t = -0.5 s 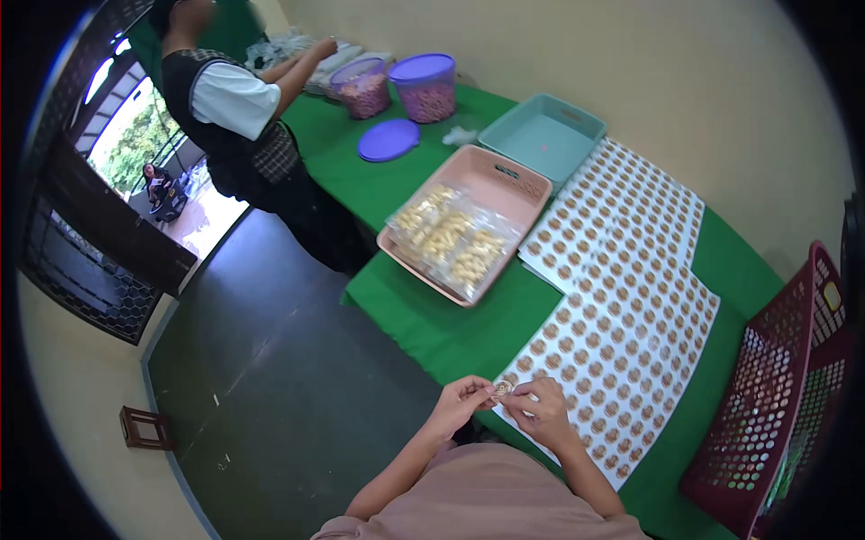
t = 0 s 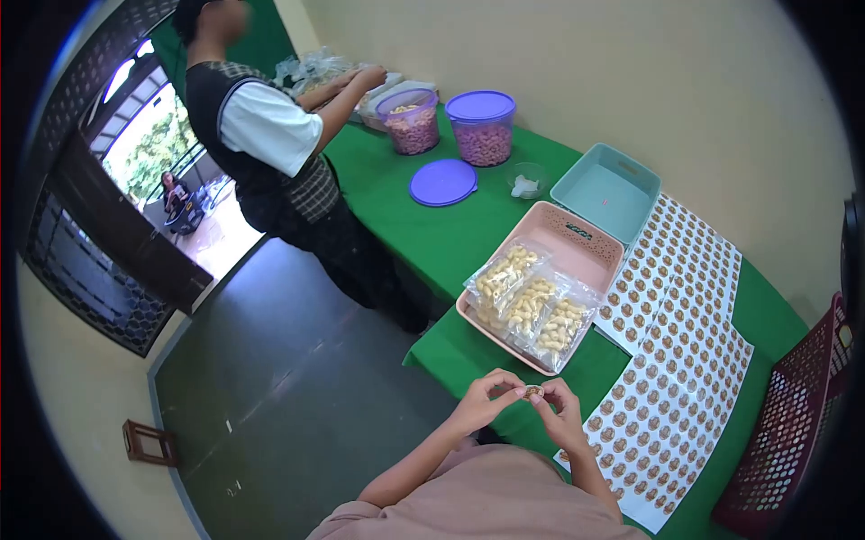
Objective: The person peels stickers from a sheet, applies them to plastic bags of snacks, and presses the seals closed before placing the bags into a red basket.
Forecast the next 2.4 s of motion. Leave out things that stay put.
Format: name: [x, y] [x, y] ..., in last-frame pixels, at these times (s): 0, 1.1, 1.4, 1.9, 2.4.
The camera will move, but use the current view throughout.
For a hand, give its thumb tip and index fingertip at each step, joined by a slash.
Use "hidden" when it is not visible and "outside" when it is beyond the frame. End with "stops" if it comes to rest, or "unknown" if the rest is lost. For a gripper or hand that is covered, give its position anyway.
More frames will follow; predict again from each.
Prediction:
round brown sticker: [532, 391] [636, 443] [643, 447] [683, 494] [752, 506]
clear bag of yellow snacks: [506, 274] [506, 251] [550, 290] [678, 407] [732, 473]
left hand: [521, 389]/[523, 387] [494, 270]/[495, 253] [547, 329]/[535, 281] [681, 435]/[678, 409] [717, 515]/[729, 468]
right hand: [532, 399]/[536, 394] [621, 456]/[631, 450] [626, 467]/[639, 454] [689, 496]/[684, 493] unknown

